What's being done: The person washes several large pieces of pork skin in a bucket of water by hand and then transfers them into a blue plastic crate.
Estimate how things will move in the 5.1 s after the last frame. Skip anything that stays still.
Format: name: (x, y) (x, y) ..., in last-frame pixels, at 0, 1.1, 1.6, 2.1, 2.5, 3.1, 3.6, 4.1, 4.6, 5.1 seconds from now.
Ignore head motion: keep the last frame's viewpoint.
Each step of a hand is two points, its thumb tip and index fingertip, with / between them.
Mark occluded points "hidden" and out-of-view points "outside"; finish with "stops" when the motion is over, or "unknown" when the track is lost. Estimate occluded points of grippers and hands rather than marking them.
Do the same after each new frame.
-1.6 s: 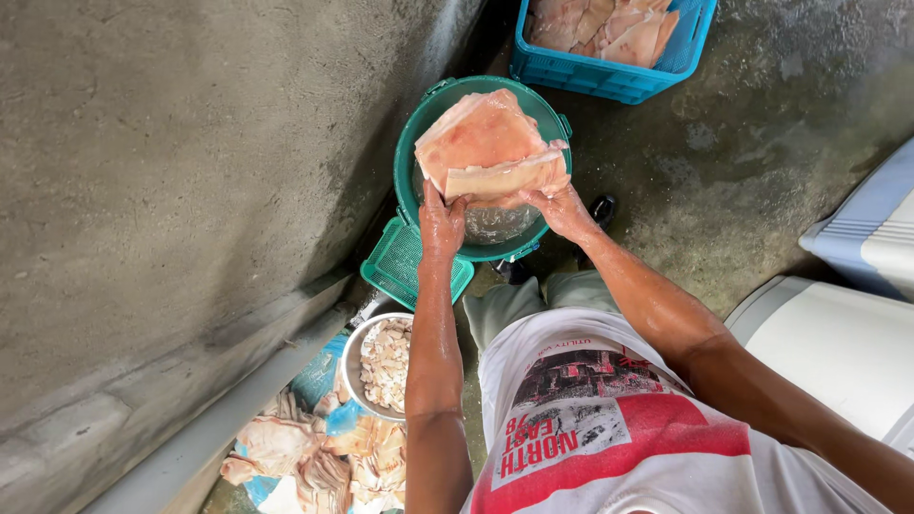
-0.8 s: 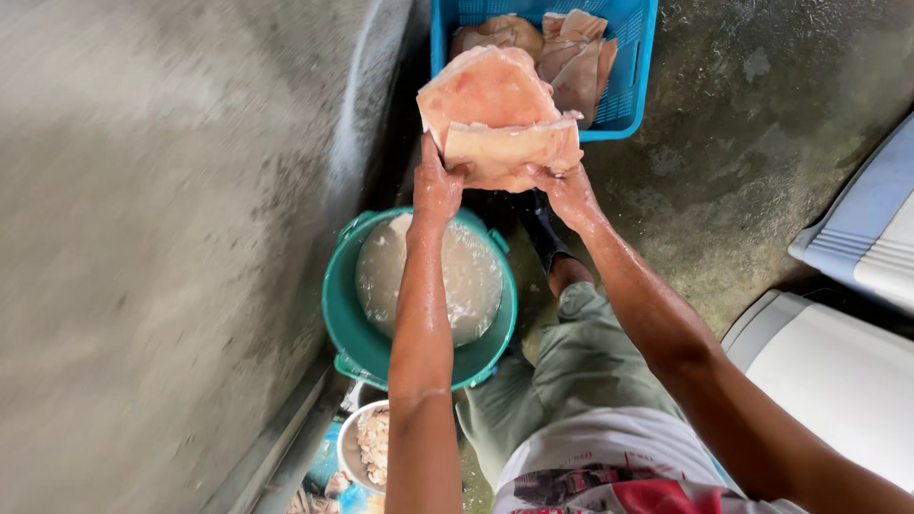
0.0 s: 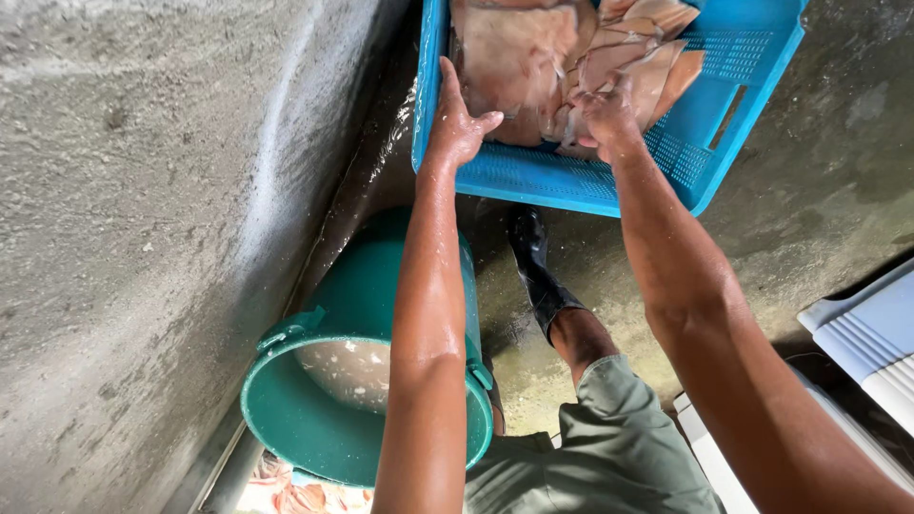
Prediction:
pink pork skin sheets: hidden (394, 300) (383, 306) (341, 332) (319, 335) (342, 291) (370, 278) (340, 315) (341, 349) (411, 376)
left hand: (498, 117)/(437, 57) (347, 355)/(317, 343) (351, 316)/(377, 317) (346, 320)/(352, 308) (342, 324)/(347, 311) (334, 344)/(342, 331) (356, 316)/(367, 299) (336, 340)/(361, 312) (324, 353)/(347, 317) (389, 345)/(402, 336)
right hand: (571, 94)/(601, 72) (364, 277)/(377, 236) (413, 303)/(411, 282) (333, 349)/(321, 332) (324, 378)/(310, 365) (372, 250)/(379, 239) (382, 261)/(388, 251) (333, 304)/(335, 272) (324, 349)/(299, 309) (376, 378)/(388, 354)

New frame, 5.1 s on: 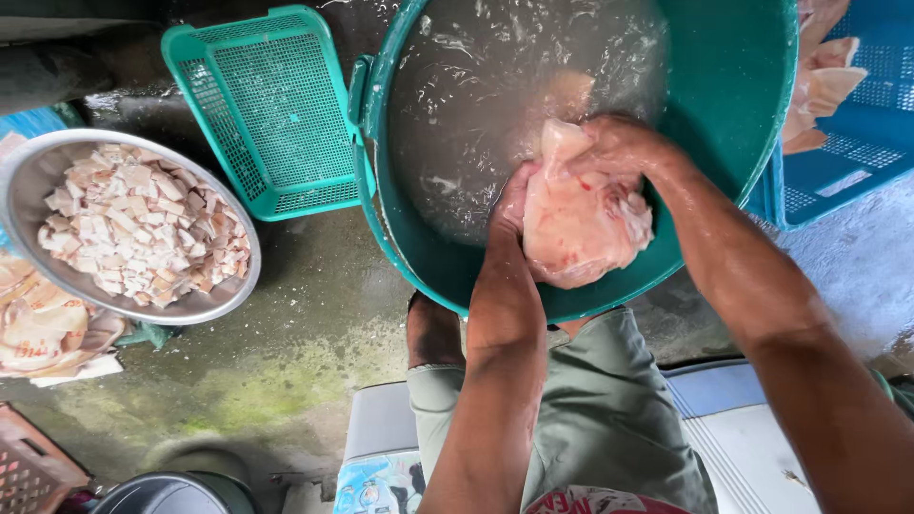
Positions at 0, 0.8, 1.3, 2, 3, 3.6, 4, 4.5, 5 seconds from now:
pink pork skin sheets: (578, 203) (559, 244) (564, 246) (558, 242) (521, 118) (514, 148) (516, 109) (486, 89) (516, 142)
left hand: (543, 160)/(568, 162) (549, 191)/(562, 168) (562, 197)/(579, 177) (557, 178)/(566, 172) (483, 100)/(494, 98) (478, 125)/(486, 123) (487, 114)/(482, 112) (502, 130)/(494, 122) (503, 135)/(496, 130)
right hand: (565, 174)/(587, 161) (598, 242)/(593, 219) (604, 270)/(596, 227) (587, 272)/(578, 255) (542, 89)/(558, 48) (527, 91)/(537, 53) (544, 105)/(549, 77) (529, 111)/(525, 88) (532, 149)/(528, 135)

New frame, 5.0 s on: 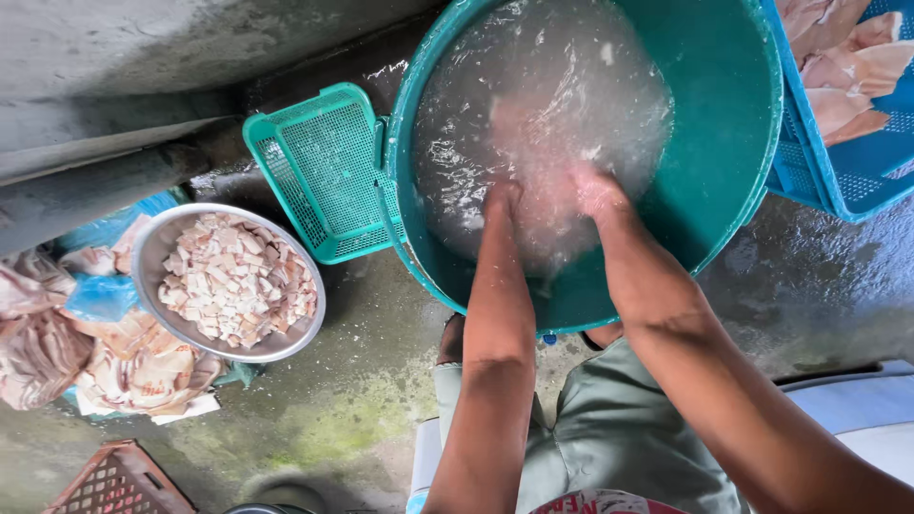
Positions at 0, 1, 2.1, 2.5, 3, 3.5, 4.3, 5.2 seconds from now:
pink pork skin sheets: (543, 171) (561, 151) (783, 168) (752, 176) (707, 168) (707, 168) hidden hidden
bunch of pork skin pieces: hidden hidden hidden hidden hidden (594, 227) (594, 227) (566, 195)
left hand: (522, 167)/(516, 163) (597, 185)/(578, 133) outside (854, 184)/(856, 156) (795, 191)/(825, 140) (852, 175)/(881, 120) (583, 190)/(560, 155) (521, 183)/(514, 176)
right hand: (549, 175)/(545, 163) (664, 236)/(678, 210) (909, 237)/outside (852, 215)/(859, 213) (784, 198)/(790, 195) (827, 187)/(849, 163) (603, 184)/(622, 153) (590, 147)/(586, 146)

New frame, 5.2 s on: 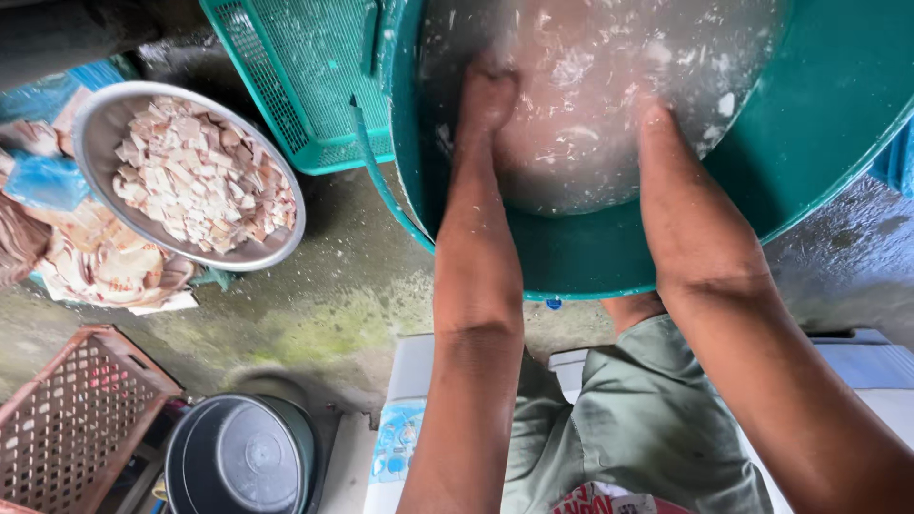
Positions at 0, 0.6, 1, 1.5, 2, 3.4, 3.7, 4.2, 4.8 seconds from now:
bunch of pork skin pieces: (568, 100) (561, 42) (584, 69) (513, 81) (511, 83) (541, 95) (620, 57) (563, 64) (559, 79)
left hand: (513, 77)/(505, 66) (552, 74)/(522, 30) (541, 60)/(533, 15) (533, 75)/(537, 43) (524, 86)/(542, 56) (516, 103)/(521, 92) (537, 104)/(522, 95) (534, 101)/(545, 96) (521, 104)/(531, 96)
right hand: (611, 32)/(607, 30) (606, 49)/outside (584, 128)/(580, 82) (542, 181)/(533, 119) (510, 165)/(527, 95) (635, 15)/(633, 5) (701, 70)/(700, 51) (532, 100)/(545, 26) (567, 25)/outside

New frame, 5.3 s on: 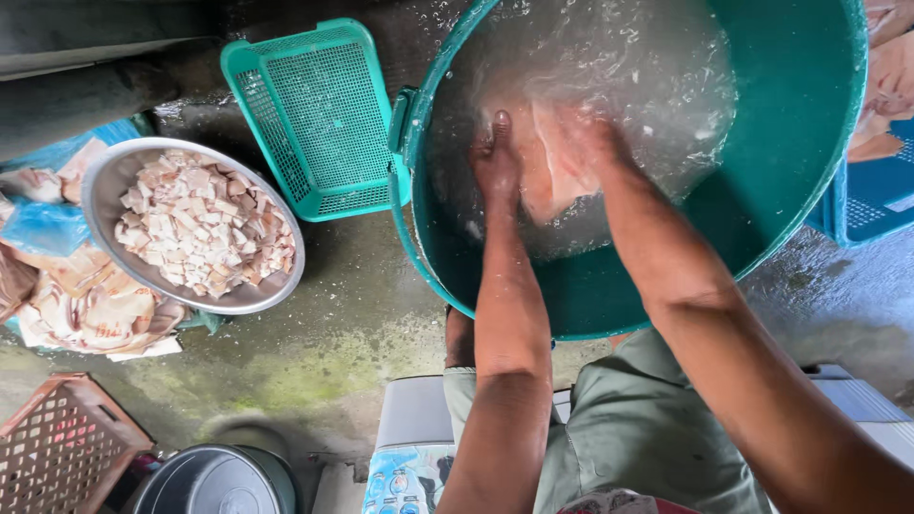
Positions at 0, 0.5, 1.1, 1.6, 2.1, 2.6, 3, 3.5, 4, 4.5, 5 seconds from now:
bunch of pork skin pieces: (546, 150) (550, 164) (533, 129) (551, 138) (511, 126) (525, 143) (523, 165) (543, 238) (564, 251) (572, 229) (565, 167)
left hand: (499, 122)/(498, 121) (498, 140)/(505, 145) (500, 120)/(513, 134) (499, 127)/(519, 126) (550, 158)/(527, 107) (558, 128)/(528, 82) (537, 122)/(514, 87) (533, 172)/(509, 145) (555, 183)/(539, 153) (544, 189)/(552, 148) (538, 146)/(542, 124)
right hand: (541, 117)/(559, 68) (565, 142)/(567, 121) (540, 99)/(575, 51) (611, 100)/(594, 98) (536, 180)/(533, 126) (548, 167)/(577, 79) (545, 161)/(538, 135) (549, 234)/(547, 207) (592, 254)/(580, 233) (590, 220)/(575, 209) (607, 179)/(585, 152)

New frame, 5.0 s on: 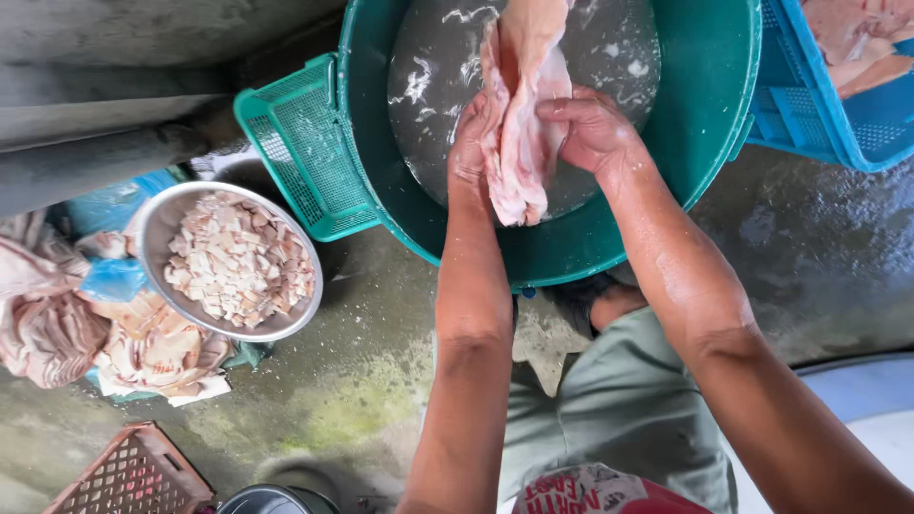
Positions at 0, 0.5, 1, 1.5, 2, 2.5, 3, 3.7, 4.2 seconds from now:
bunch of pork skin pieces: (524, 114) (539, 141) (511, 91) (503, 114) (500, 108) (503, 92) (503, 75) (494, 75) (550, 71)
left hand: (500, 101)/(509, 86) (491, 142)/(488, 105) (476, 97)/(475, 90) (481, 100)/(458, 80) (470, 92)/(454, 76) (482, 96)/(482, 87) (477, 71)/(468, 77) (455, 59)/(459, 70) (474, 82)/(494, 86)
right hand: (551, 108)/(532, 90) (585, 137)/(570, 114) (562, 93)/(574, 43) (472, 122)/(463, 79) (488, 79)/(497, 54) (498, 48)/(523, 20) (555, 47)/(555, 40) (523, 92)/(512, 52) (586, 33)/(609, 2)

